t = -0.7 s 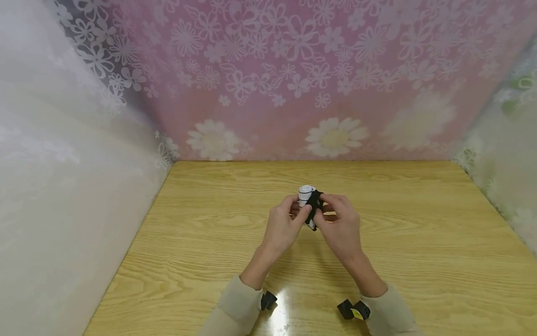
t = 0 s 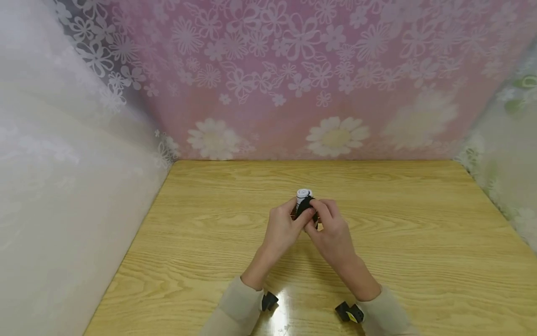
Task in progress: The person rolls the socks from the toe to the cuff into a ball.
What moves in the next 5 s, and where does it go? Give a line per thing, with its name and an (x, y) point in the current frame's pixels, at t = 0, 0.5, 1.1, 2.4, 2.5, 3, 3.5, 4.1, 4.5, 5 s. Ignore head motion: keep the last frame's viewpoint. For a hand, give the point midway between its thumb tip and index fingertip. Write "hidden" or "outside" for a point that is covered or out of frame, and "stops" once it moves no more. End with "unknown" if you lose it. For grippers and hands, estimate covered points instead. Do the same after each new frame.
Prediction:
black and white rolled socks: (305, 205) (308, 211) (315, 220) (323, 221) (323, 221) (318, 213) (308, 207) (307, 205) (305, 201) (305, 200)
left hand: (318, 208) (316, 209) (319, 219) (327, 212) (324, 206) (319, 203) (309, 197) (307, 196) (303, 192) (303, 192)
right hand: (315, 210) (320, 207) (324, 207) (327, 204) (326, 207) (328, 201) (325, 209) (319, 221) (323, 214) (326, 216)

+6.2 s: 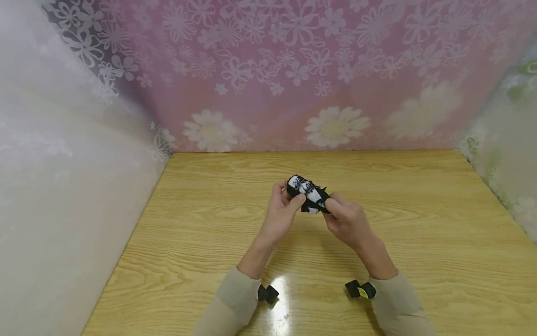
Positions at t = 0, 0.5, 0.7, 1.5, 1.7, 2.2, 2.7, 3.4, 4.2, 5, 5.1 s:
left hand: (305, 188) (312, 195) (310, 194) (305, 194) (307, 195) (309, 198) (312, 195) (319, 201) (310, 199) (304, 198) (303, 199)
right hand: (334, 209) (335, 202) (336, 201) (324, 206) (327, 207) (329, 209) (326, 216) (337, 214) (322, 194) stops

